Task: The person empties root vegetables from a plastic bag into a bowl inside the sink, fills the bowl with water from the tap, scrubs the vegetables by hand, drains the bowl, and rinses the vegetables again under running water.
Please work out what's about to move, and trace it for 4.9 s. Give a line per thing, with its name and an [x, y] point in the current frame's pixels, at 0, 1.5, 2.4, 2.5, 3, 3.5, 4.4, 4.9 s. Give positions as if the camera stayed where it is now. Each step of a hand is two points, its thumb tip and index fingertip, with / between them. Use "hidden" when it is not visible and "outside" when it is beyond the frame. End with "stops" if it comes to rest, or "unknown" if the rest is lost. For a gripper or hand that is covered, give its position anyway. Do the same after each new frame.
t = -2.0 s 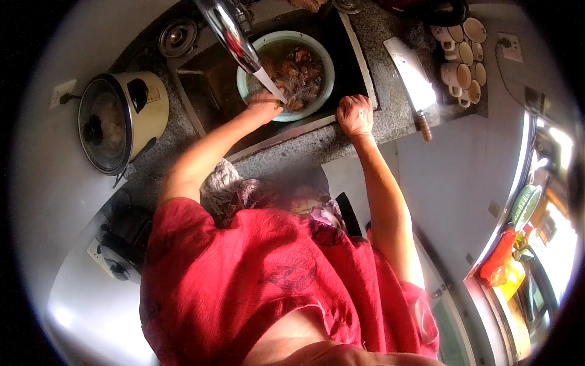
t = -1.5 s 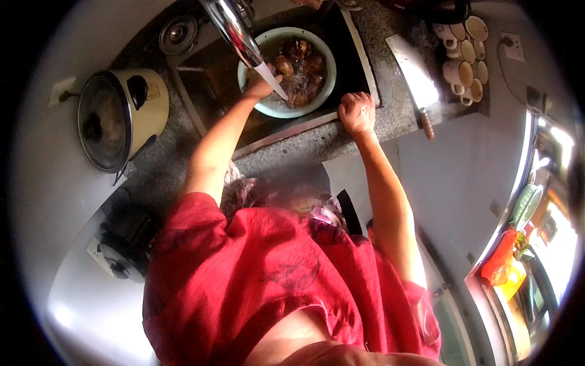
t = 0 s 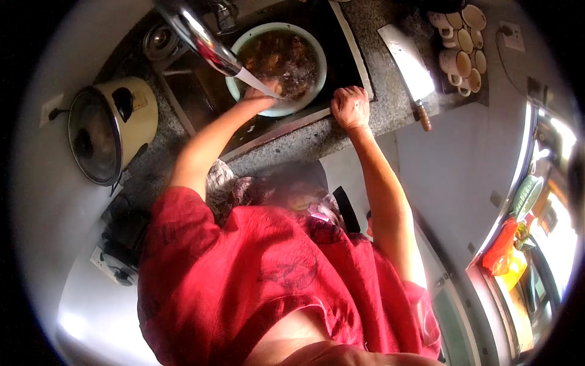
bunch of brown root vegetables: [282, 66] [271, 75] [274, 76] [273, 76] [271, 70] [278, 72] [272, 71] [277, 72]
left hand: [281, 92]/[274, 81] [246, 69]/[243, 65] [238, 65]/[237, 68] [264, 84]/[255, 76] [263, 88]/[258, 86] [278, 89]/[275, 64] [271, 77]/[266, 79] [255, 50]/[253, 65]

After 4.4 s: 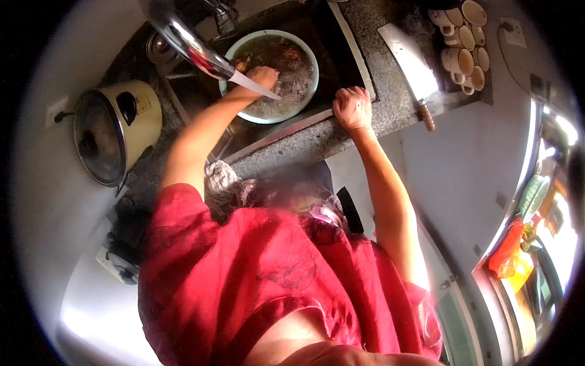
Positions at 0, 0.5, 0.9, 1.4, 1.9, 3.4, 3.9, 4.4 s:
left hand: [273, 79]/[268, 82] [256, 53]/[254, 68] [269, 99]/[277, 83] [268, 75]/[267, 73] [271, 90]/[266, 90] [250, 84]/[252, 75] [288, 101]/[285, 98] [271, 53]/[272, 36]

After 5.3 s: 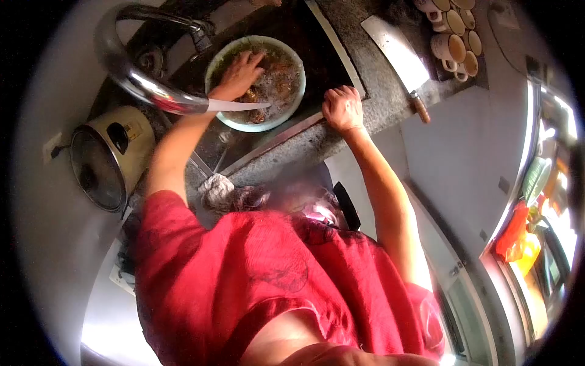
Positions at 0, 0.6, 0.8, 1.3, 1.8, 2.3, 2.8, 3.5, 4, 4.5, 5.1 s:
bunch of brown root vegetables: [264, 85] [262, 81] [263, 79] [265, 71] [268, 82] [257, 84] [263, 75] [267, 82] [260, 88] [257, 90] [256, 98]
left hand: [259, 70]/[262, 55] [241, 108]/[247, 83] [256, 112]/[257, 84] [251, 81]/[251, 79] [267, 76]/[268, 56] [258, 117]/[264, 88] [257, 90]/[258, 67] [271, 73]/[266, 68] [257, 85]/[252, 66] [254, 68]/[247, 53] [250, 85]/[252, 70]
right hand: [326, 102]/[331, 101] [326, 102]/[331, 101] [326, 102]/[331, 100] [326, 103]/[330, 102] [327, 102]/[331, 102] [327, 101]/[332, 101] [326, 102]/[330, 101] [326, 101]/[331, 100] [327, 102]/[332, 101] [313, 90]/[315, 75] [287, 89]/[298, 90]

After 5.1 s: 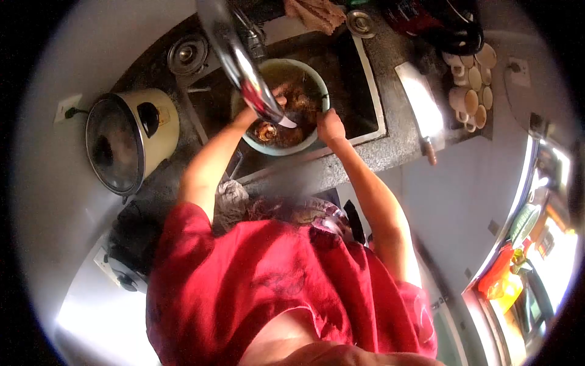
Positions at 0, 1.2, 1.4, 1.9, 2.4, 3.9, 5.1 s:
bunch of brown root vegetables: [284, 115] [285, 114] [280, 113] [270, 104] stops
left hand: [282, 102]/[285, 87] [282, 100]/[278, 90] [276, 97]/[268, 86] [251, 111]/[253, 114] [267, 136]/[269, 136] [244, 193]/[247, 190] [253, 66]/[252, 57]
right hand: [318, 114]/[327, 117] [314, 100]/[318, 96] [319, 113]/[321, 99] [320, 109]/[327, 107] [322, 128]/[325, 129] [331, 106]/[329, 103] [307, 141]/[307, 137]

